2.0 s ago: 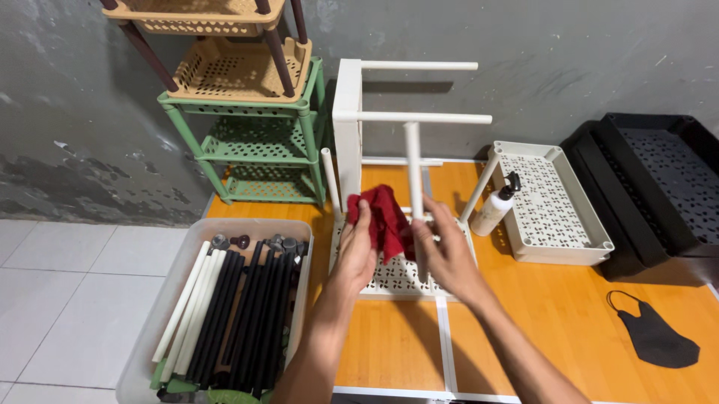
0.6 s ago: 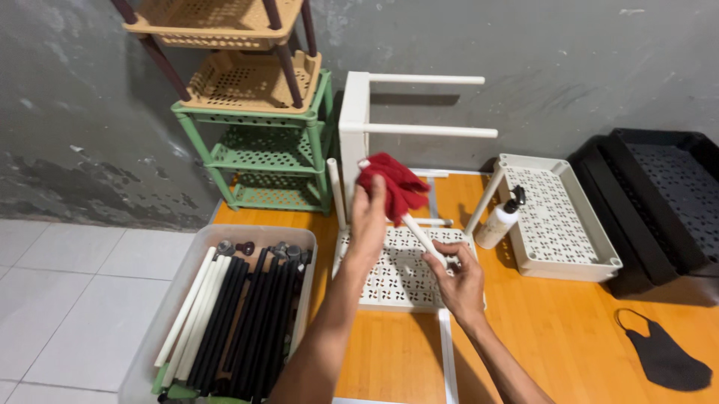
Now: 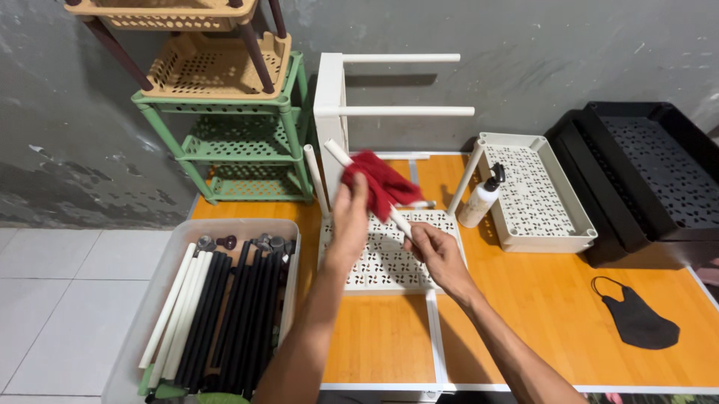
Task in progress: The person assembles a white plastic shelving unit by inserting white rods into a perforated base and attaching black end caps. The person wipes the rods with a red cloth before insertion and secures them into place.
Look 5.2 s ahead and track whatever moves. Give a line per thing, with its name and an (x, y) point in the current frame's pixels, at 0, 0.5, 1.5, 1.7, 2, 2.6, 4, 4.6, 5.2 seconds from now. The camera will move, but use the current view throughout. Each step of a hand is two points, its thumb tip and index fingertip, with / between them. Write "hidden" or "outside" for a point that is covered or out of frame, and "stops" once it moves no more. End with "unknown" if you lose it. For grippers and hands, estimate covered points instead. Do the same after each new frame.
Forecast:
white plastic rod: (380, 202) (354, 184) (369, 162) (422, 161) (421, 148) (426, 133) (411, 130) (380, 163) (389, 160)
red cloth: (380, 185) (381, 194) (381, 210) (388, 211) (401, 234) (403, 232) (385, 218) (369, 137) (382, 147)
left hand: (358, 177)/(372, 172) (371, 196)/(383, 189) (386, 209)/(374, 193) (395, 216)/(384, 191) (403, 222)/(395, 202) (401, 215)/(397, 202) (390, 211)/(390, 197) (361, 127)/(368, 122) (372, 135)/(385, 131)
right hand: (415, 233)/(402, 233) (410, 236)/(416, 223) (431, 207)/(421, 223) (394, 185)/(401, 176) (407, 174)/(406, 146) (402, 179)/(404, 157) (393, 182)/(392, 159) (398, 202)/(394, 183) (411, 185)/(403, 192)

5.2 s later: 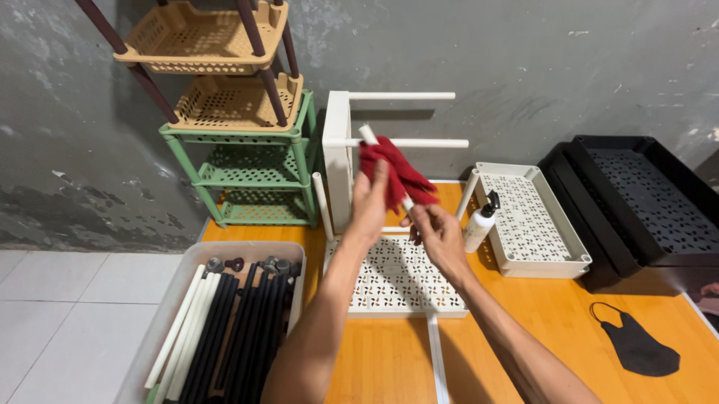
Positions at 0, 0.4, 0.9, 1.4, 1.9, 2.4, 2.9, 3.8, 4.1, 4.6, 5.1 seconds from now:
white plastic rod: (397, 186) (393, 199) (388, 178) (405, 206) (402, 200) (415, 199) (427, 192) (475, 215) (490, 252) (494, 258) (491, 259)
red cloth: (394, 174) (382, 172) (402, 209) (423, 226) (533, 208) (527, 235) stops
left hand: (381, 163)/(393, 160) (368, 163)/(379, 162) (385, 189)/(393, 178) (400, 196)/(417, 197) (405, 200)/(420, 205) (420, 206)/(428, 193) (429, 205)/(424, 193) (451, 269)/(454, 261) (470, 303)/(473, 292) (469, 304)/(470, 288) (465, 304)/(468, 283)
right hand: (417, 210)/(409, 216) (420, 228)/(407, 241) (407, 207)/(403, 206) (419, 218)/(418, 209) (536, 204)/(552, 198) (539, 214)/(562, 205) (432, 199)/(429, 184) (460, 243)/(458, 225) (478, 274)/(474, 261) stops

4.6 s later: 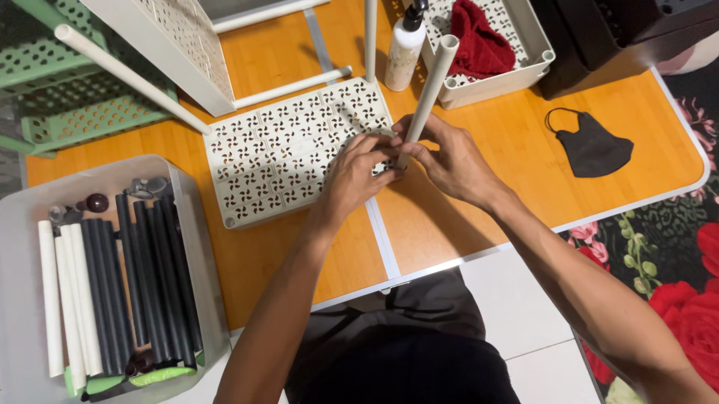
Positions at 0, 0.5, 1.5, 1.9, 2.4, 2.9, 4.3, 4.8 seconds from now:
white plastic rod: (424, 109) (422, 111) (430, 119) (430, 120) (431, 133) stops
left hand: (401, 176)/(400, 154) (397, 176)/(397, 147) (392, 182)/(388, 119) (394, 183)/(388, 120) (398, 183)/(388, 124) (398, 182)/(389, 123) (400, 185)/(389, 125) (401, 191)/(397, 133)
right hand: (405, 146)/(399, 127) (403, 146)/(398, 126) (418, 152)/(401, 135) (405, 156)/(400, 138) (400, 167)/(394, 149) (404, 166)/(397, 149) stops

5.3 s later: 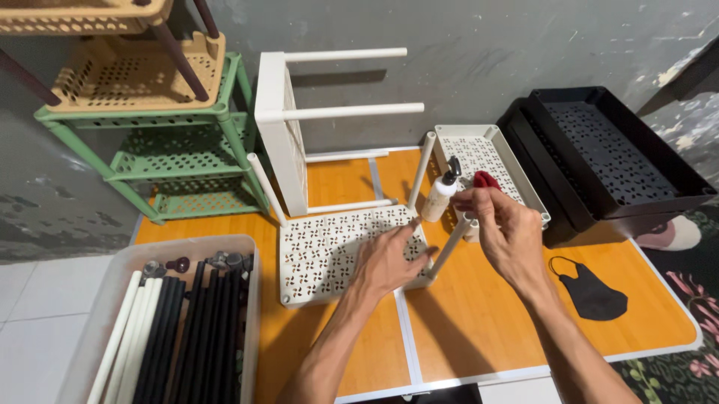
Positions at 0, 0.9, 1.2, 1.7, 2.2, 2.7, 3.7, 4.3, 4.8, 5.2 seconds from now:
white plastic rod: (139, 342) (139, 342) (139, 342) (139, 342) (139, 342) (122, 338) (254, 244) (331, 223) (340, 223) (338, 216)
white spray bottle with black nozzle: (440, 194) (440, 194) (440, 194) (440, 194) (440, 194) (440, 194) (440, 194) (440, 194) (435, 200) (485, 146)
left hand: (427, 252)/(410, 224) (231, 249)/(229, 242) (145, 293)/(142, 289) (71, 365)/(75, 362) (95, 384)/(78, 379) (93, 376)/(78, 379) (173, 272)/(180, 262) (254, 232)/(257, 222) (265, 230)/(269, 223) (260, 225)/(264, 218)
right hand: (471, 195)/(458, 197) (356, 190)/(361, 190) (226, 229)/(240, 225) (139, 310)/(152, 302) (104, 344)/(80, 338) (109, 340)/(84, 337) (297, 243)/(293, 234) (446, 165)/(466, 129) (432, 180)/(441, 165) (492, 106)/(495, 93)

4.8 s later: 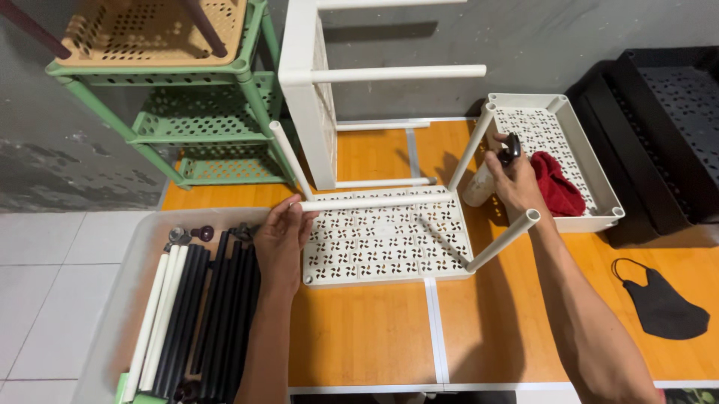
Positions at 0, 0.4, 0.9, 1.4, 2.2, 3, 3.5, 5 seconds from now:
white plastic rod: (376, 201) (375, 194) (366, 190) (378, 189) (360, 173) (375, 147) (362, 148) (362, 135)
white spray bottle with black nozzle: (485, 180) (568, 122) (427, 245) (361, 301) (361, 305) (376, 309) (443, 249) (482, 167)
left hand: (296, 207)/(300, 198) (291, 202)/(295, 193) (287, 200)/(292, 187) (291, 215)/(293, 197) (264, 212)/(275, 223) (286, 219)/(314, 225) (288, 220)/(311, 227) (301, 207)/(312, 210)
right hand: (488, 158)/(499, 139) (599, 66)/(604, 48) (429, 187)/(419, 178) (335, 262)/(332, 257) (355, 273)/(343, 268) (358, 284)/(351, 282) (479, 197)/(457, 186) (497, 130)/(497, 123)

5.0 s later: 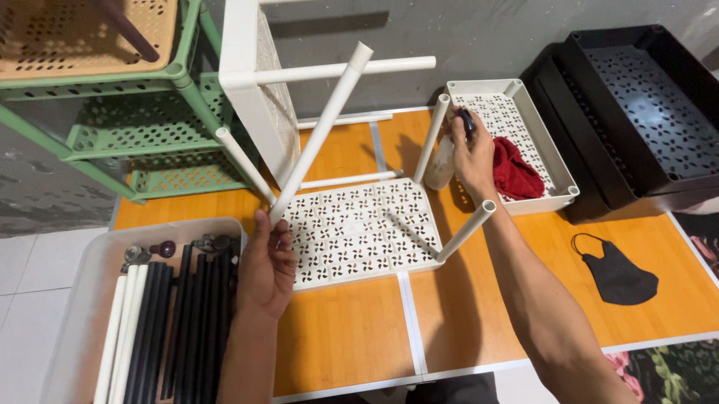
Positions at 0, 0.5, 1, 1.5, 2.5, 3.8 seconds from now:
red cloth: (515, 172) (515, 172) (515, 172) (504, 156) (538, 111) (400, 98)
white plastic rod: (319, 135) (320, 138) (352, 126) (391, 123) (382, 124) (345, 169)
left hand: (258, 216)/(272, 218) (256, 220)/(274, 219) (276, 211)/(293, 211) (321, 197)/(335, 197) (309, 199)/(323, 198) (277, 245)/(301, 222)
right hand: (455, 120)/(455, 112) (442, 149)/(468, 115) (478, 171)/(497, 140) (489, 162)/(524, 137) (534, 109)/(535, 91) (419, 129)/(385, 80)

